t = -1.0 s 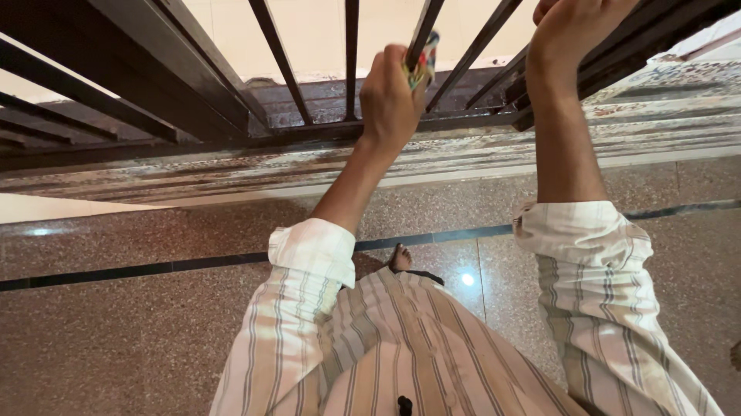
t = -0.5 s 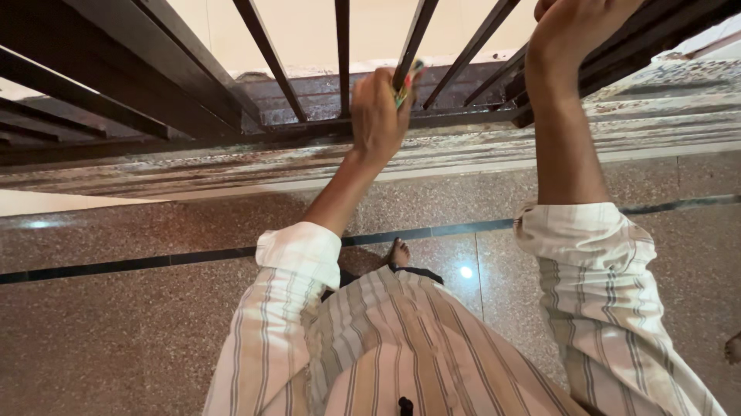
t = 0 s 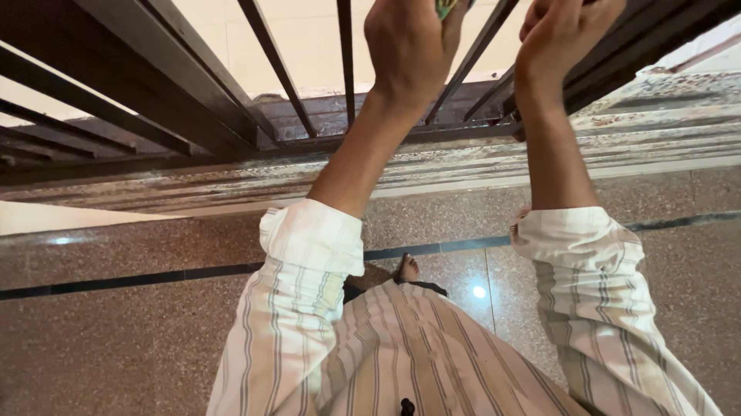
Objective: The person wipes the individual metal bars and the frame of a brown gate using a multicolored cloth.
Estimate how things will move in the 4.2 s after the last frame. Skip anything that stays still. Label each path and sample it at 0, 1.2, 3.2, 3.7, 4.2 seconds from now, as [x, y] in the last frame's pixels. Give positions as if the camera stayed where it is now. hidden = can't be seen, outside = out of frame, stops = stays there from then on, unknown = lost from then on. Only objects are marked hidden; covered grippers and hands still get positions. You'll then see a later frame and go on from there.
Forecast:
multicolored cloth: hidden [449, 7] [401, 110] stops

